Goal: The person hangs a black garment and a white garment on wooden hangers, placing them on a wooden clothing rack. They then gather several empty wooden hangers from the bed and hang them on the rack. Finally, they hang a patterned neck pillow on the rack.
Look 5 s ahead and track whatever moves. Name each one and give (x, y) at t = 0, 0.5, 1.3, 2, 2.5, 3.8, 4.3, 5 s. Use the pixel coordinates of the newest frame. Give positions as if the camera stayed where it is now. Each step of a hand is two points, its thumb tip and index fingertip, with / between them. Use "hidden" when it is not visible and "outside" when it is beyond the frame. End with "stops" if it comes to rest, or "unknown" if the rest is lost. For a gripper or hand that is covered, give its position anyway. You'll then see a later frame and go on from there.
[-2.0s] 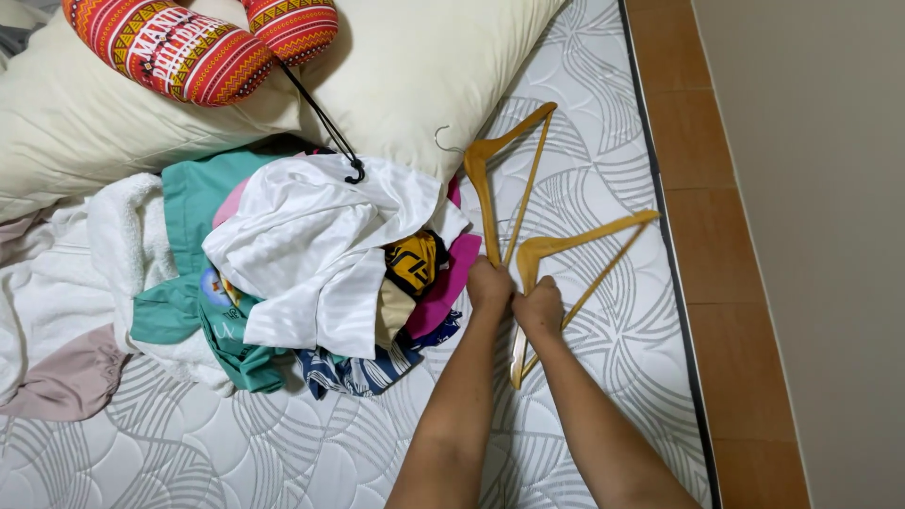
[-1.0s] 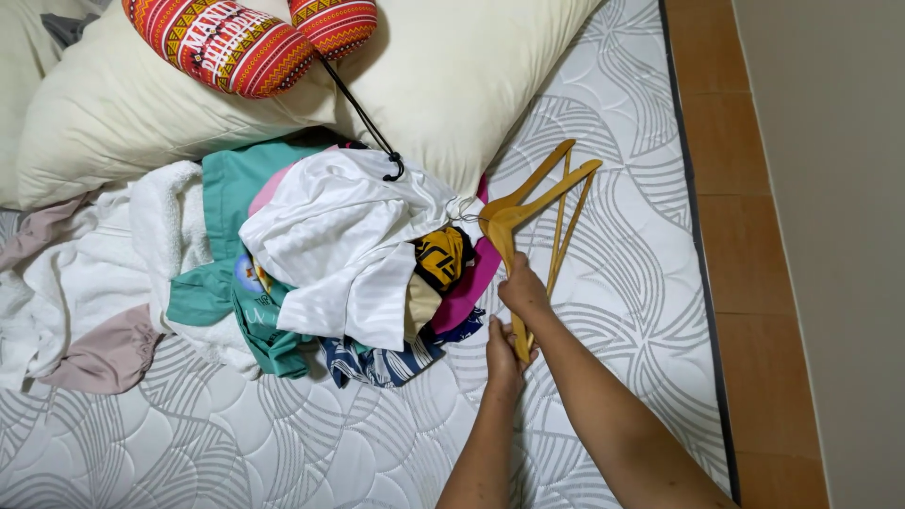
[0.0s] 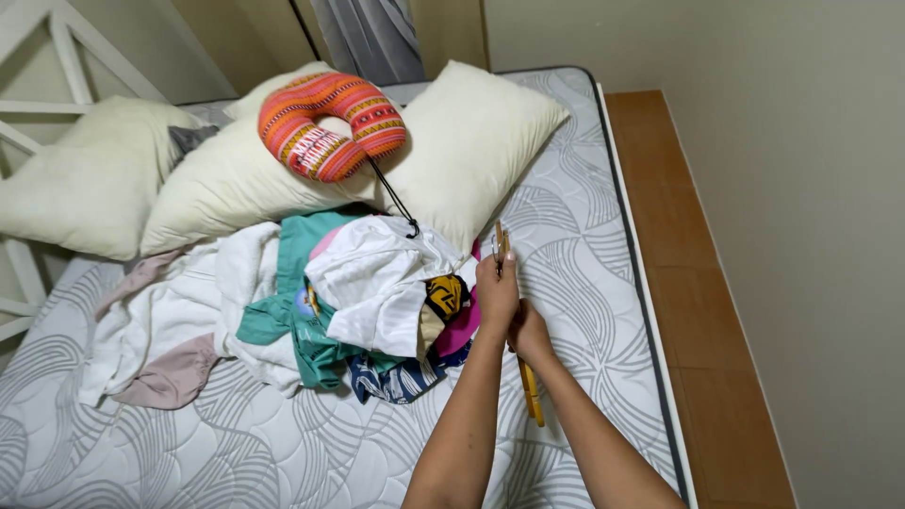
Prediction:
wooden hanger: (511, 304) (471, 306) outside outside outside hidden hidden hidden
wooden hanger: (519, 314) (483, 312) outside outside outside hidden hidden hidden
left hand: (511, 256)/(507, 260) (473, 243)/(473, 255) (169, 428)/(176, 431) outside outside unknown
right hand: (503, 314)/(509, 314) (474, 335)/(490, 315) outside/(241, 481) outside outside outside unknown

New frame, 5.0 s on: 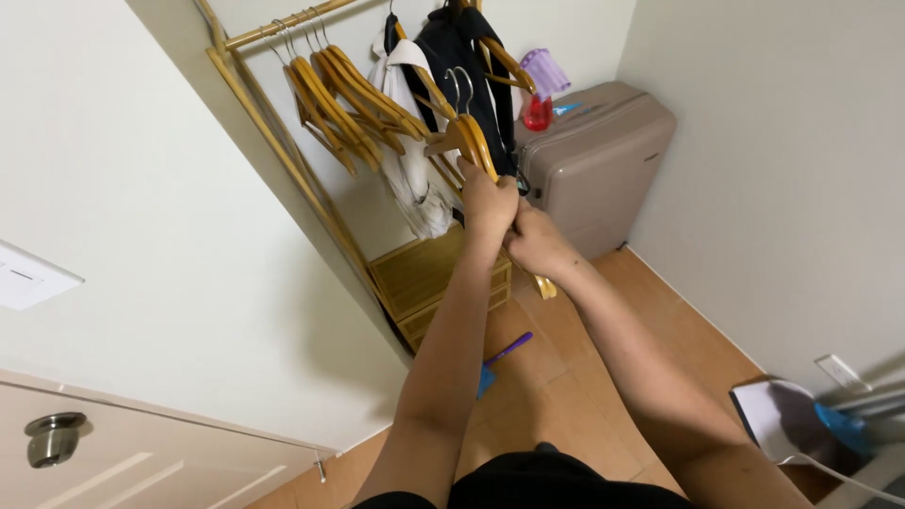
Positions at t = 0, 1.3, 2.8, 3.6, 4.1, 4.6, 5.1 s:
wooden hanger: (470, 156) (438, 28) (422, 13) (499, 21) (499, 21) (499, 21) hidden
wooden hanger: (486, 160) (456, 26) (436, 14) (513, 12) (513, 12) (513, 12) hidden
left hand: (504, 175)/(454, 152) (456, 55)/(400, 71) (449, 52)/(407, 47) (524, 117)/(483, 88) (598, 142)/(556, 96) (704, 241)/(677, 181) (830, 396)/(824, 303)
right hand: (502, 230)/(504, 203) (453, 122)/(455, 100) (428, 92)/(424, 86) (517, 142)/(534, 77) (584, 156)/(627, 91) (675, 252)/(757, 206) (789, 390)/outside

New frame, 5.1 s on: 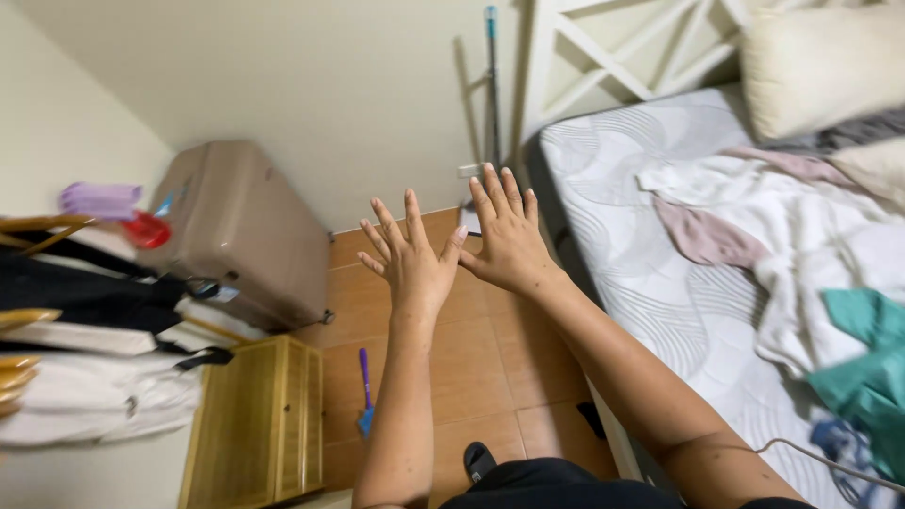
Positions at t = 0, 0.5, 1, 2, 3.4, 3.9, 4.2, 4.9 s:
left hand: (466, 231)/(409, 193) (711, 289)/(668, 220) outside/(881, 301) outside outside outside outside outside
right hand: (455, 250)/(478, 179) (686, 297)/(752, 240) (874, 391)/outside outside outside outside outside outside

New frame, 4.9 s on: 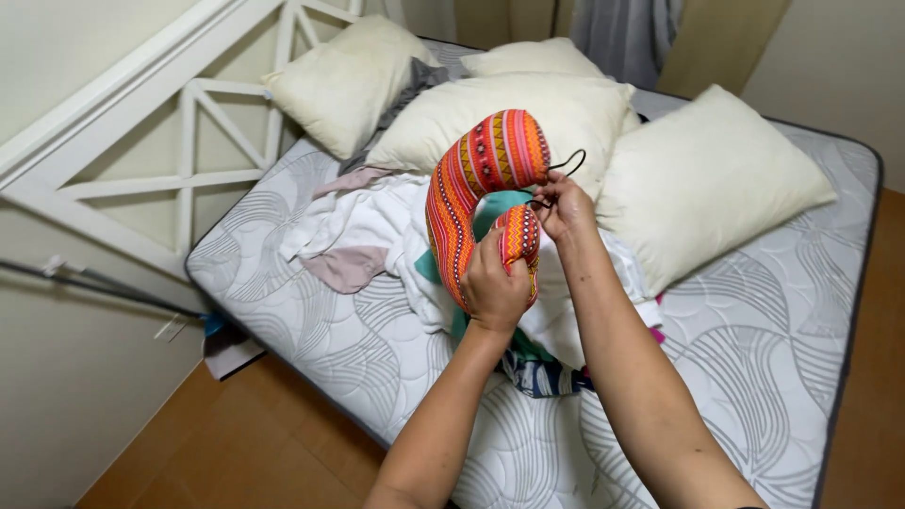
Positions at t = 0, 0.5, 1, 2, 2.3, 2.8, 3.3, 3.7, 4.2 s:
orange patterned neck pillow: (481, 205) (374, 292) (183, 498) outside outside outside outside outside outside
left hand: (514, 254)/(503, 227) (360, 326)/(327, 317) outside outside outside outside outside outside outside
right hand: (545, 186)/(548, 171) (290, 238)/(279, 237) outside outside outside outside outside outside outside

